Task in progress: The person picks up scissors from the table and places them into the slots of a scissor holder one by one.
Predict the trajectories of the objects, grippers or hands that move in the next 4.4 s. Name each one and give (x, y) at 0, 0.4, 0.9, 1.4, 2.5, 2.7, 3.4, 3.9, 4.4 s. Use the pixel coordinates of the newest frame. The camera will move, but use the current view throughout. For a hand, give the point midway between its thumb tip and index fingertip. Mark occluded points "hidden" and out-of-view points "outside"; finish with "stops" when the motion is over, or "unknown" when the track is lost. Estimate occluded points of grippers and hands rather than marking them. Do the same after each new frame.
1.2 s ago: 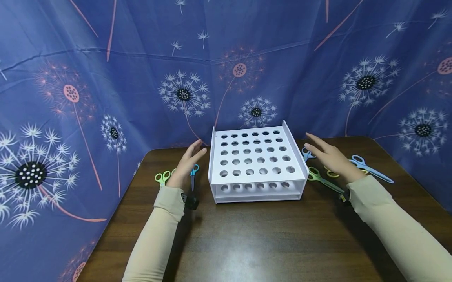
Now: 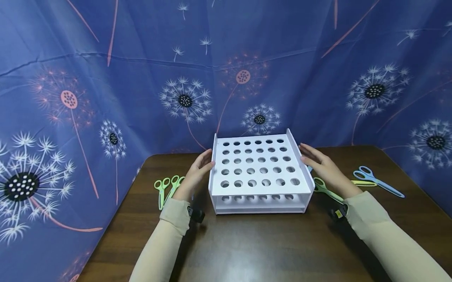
right hand: (307, 151) (306, 151) (306, 151) (306, 151) (315, 148) (320, 148) (345, 153) (361, 151) (366, 153)

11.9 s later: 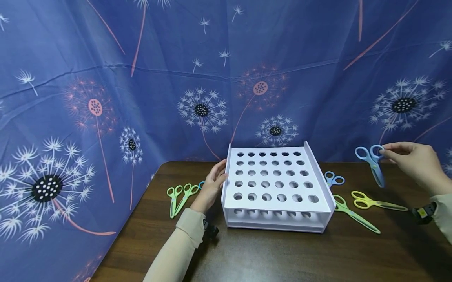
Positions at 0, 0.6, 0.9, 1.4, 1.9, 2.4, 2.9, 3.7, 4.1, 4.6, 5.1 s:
light blue scissors: (374, 164) (367, 160) (358, 155) (348, 149) (336, 143) (330, 137) (318, 133) (304, 132) (294, 131) (286, 133) (276, 134)
right hand: (391, 150) (383, 148) (375, 143) (363, 137) (352, 131) (347, 125) (335, 121) (318, 120) (309, 119) (299, 119) (290, 120)

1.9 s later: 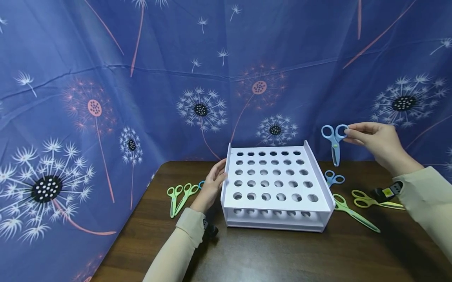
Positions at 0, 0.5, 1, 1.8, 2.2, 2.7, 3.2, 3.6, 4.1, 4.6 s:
light blue scissors: (335, 143) (329, 136) (318, 132) (303, 131) (293, 131) (285, 132) (276, 133) (270, 133) (263, 133) (255, 134)
right hand: (352, 130) (346, 124) (334, 120) (317, 119) (308, 118) (299, 119) (289, 119) (283, 119) (276, 120) (268, 122)

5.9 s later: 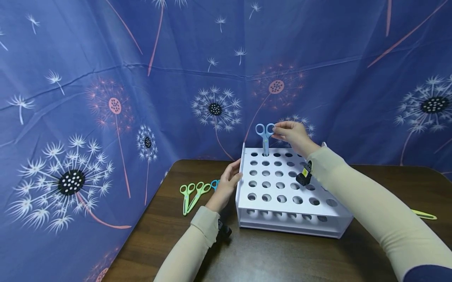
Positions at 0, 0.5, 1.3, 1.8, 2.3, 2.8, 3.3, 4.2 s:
light blue scissors: (266, 139) (268, 139) (267, 143) (267, 145) (268, 145) (267, 147) (266, 149) (266, 151)
right hand: (279, 128) (282, 129) (282, 134) (282, 136) (283, 137) (282, 138) (280, 141) (280, 146)

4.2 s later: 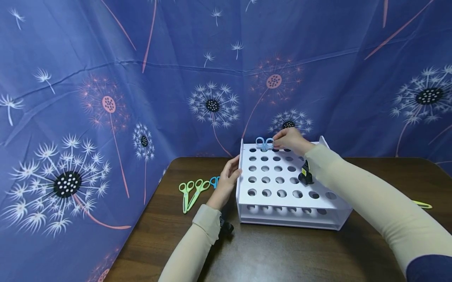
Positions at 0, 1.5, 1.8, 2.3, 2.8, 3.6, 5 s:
right hand: (278, 142) (274, 142) (277, 138) (285, 130) (299, 127) (323, 128) (353, 142)

